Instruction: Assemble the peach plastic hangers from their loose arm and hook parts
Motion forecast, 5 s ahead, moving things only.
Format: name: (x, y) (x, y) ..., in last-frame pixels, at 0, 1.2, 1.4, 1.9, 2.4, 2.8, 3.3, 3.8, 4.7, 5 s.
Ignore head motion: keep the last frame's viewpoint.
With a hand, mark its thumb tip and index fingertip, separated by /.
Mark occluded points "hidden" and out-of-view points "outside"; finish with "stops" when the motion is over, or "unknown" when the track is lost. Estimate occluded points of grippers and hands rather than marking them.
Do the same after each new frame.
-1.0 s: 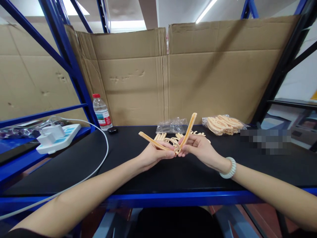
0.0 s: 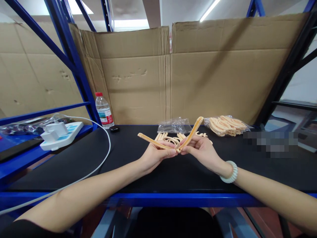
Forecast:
peach plastic hanger: (177, 150) (177, 145) (176, 143) (172, 140) (168, 138) (162, 135) (181, 164) (181, 167) stops
left hand: (178, 153)/(176, 148) (175, 147)/(171, 144) (174, 144)/(169, 142) (171, 141)/(167, 139) (168, 139)/(164, 136) (160, 131)/(156, 132) (155, 164)/(154, 160) (155, 172)/(154, 171) (164, 150)/(167, 146) (167, 147)/(169, 148)
right hand: (181, 148)/(180, 145) (179, 146)/(181, 145) (181, 141)/(181, 141) (189, 133)/(186, 135) (192, 132)/(190, 134) (184, 143)/(186, 143) (209, 163)/(210, 163) (210, 166)/(212, 167) (177, 147)/(178, 145) (176, 145)/(176, 145)

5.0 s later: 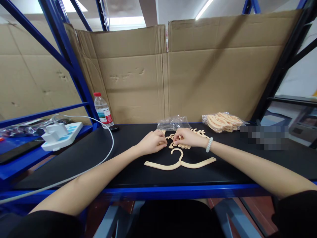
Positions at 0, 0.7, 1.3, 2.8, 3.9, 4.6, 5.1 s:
peach hanger arm: (161, 138) (166, 127) (158, 120) (159, 132) (158, 130) (156, 135) (154, 134)
peach hanger hook: (173, 141) (178, 129) (174, 125) (175, 125) (177, 124) (178, 125) (172, 126)
left hand: (166, 145)/(167, 146) (161, 125)/(162, 127) (162, 131)/(162, 128) (174, 142)/(172, 138) (172, 139)/(168, 136) (173, 141)/(167, 140) (170, 138)/(163, 138)
right hand: (175, 142)/(174, 143) (182, 123)/(183, 124) (180, 133)/(179, 125) (175, 138)/(176, 139) (173, 137)/(176, 138) (182, 129)/(184, 132) (182, 139)/(192, 141)

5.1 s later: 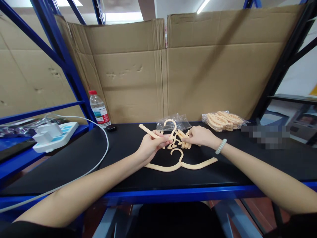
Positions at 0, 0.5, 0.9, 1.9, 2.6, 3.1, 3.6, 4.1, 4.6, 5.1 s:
peach hanger hook: (172, 126) (171, 122) (170, 120) (171, 124) (164, 125) (165, 130) (165, 135) (165, 134) (165, 129) (166, 126)
peach hanger arm: (184, 136) (185, 130) (190, 104) (182, 124) (182, 123) (183, 125) (182, 129) (183, 128) (183, 125) (184, 121)
left hand: (170, 138)/(162, 138) (166, 135)/(166, 133) (165, 135)/(164, 132) (168, 139)/(166, 137) (169, 141)/(165, 141) (172, 144)/(170, 141) (172, 146)/(170, 143) (172, 144)/(170, 142) (171, 142)/(166, 140) (173, 140)/(168, 139)
right hand: (182, 138)/(192, 140) (190, 132)/(196, 136) (195, 115)/(199, 118) (174, 139)/(171, 136) (174, 139)/(174, 136) (175, 139)/(173, 136) (175, 141)/(172, 138) (174, 140)/(174, 137) (173, 139)/(175, 136) (173, 138)/(175, 135)

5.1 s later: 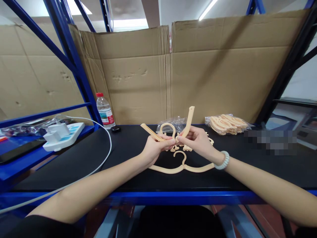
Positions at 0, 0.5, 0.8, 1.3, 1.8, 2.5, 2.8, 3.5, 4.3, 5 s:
peach hanger arm: (157, 137) (161, 133) (169, 142) (168, 166) stops
peach hanger hook: (169, 128) (183, 126) (182, 136) (183, 153) stops
peach hanger arm: (188, 124) (194, 141) (199, 146) (200, 166) stops
peach hanger arm: hidden hidden hidden hidden hidden (163, 140) (163, 141) (163, 134) (160, 125) (162, 122)
peach hanger hook: hidden hidden hidden hidden hidden (178, 139) (178, 139) (180, 134) (179, 142) (181, 130)
left hand: (177, 142)/(172, 141) (170, 135)/(168, 134) (161, 142)/(159, 138) (159, 168)/(161, 166) (161, 152)/(163, 152) (165, 150)/(169, 146) (168, 149)/(169, 149) (165, 131)/(165, 131) (166, 132)/(165, 131) (164, 130)/(162, 120)
right hand: (177, 140)/(179, 137) (204, 143)/(199, 139) (213, 149)/(208, 147) (212, 167)/(209, 163) (203, 153)/(198, 151) (179, 147)/(182, 145) (179, 144)/(182, 146) (183, 139)/(184, 140) (181, 145)/(177, 147) (184, 132)/(182, 132)

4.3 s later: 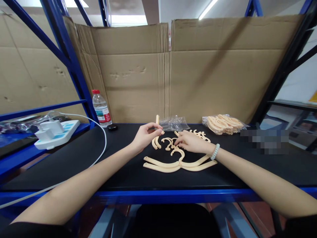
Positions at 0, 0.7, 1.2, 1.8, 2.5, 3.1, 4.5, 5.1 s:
peach hanger arm: (158, 124) (160, 121) (157, 120) (159, 125) (157, 126) (158, 130) (159, 137) (158, 135)
peach hanger hook: (176, 141) (179, 130) (175, 123) (176, 124) (183, 123) (181, 126) stops
left hand: (164, 131)/(162, 130) (162, 129)/(159, 119) (165, 130)/(163, 129) (169, 135)/(167, 133) (169, 136)/(165, 133) (172, 142)/(168, 136) (174, 144)/(168, 141) (175, 143)/(169, 140)
right hand: (178, 144)/(174, 146) (181, 131)/(179, 131) (183, 127)/(177, 130) (181, 128)/(179, 129) (177, 135)/(177, 134) (177, 139)/(176, 139) (175, 139)/(179, 141) (173, 138)/(179, 140)

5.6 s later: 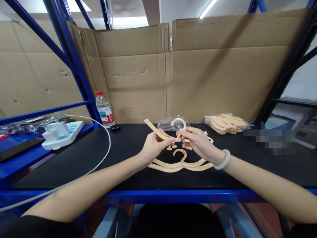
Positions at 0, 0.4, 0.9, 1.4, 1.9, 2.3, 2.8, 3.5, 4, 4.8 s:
peach hanger arm: (158, 132) (156, 136) (150, 134) (149, 134) (148, 133) (149, 134) (153, 135) (153, 135) (154, 136) (151, 137)
peach hanger hook: (180, 123) (176, 125) (172, 124) (170, 122) (168, 120) (169, 120) (175, 125) (174, 127) stops
peach hanger arm: hidden hidden (183, 136) (185, 135) (182, 121) (183, 117) (187, 122) (185, 123) stops
left hand: (175, 140)/(170, 140) (176, 142)/(168, 142) (171, 135)/(160, 139) (168, 134)/(168, 130) (166, 133)/(168, 129) (169, 134)/(168, 130) (174, 139)/(174, 138) (174, 141)/(174, 140) (174, 141)/(174, 141) (174, 139)/(174, 137)
right hand: (179, 131)/(180, 136) (179, 130)/(180, 133) (187, 146)/(184, 146) (184, 132)/(181, 132) (190, 121)/(187, 122) (184, 130)/(184, 127) (178, 137)/(176, 134) (178, 140)/(175, 138) (177, 141)/(175, 139) (174, 140)/(175, 139)

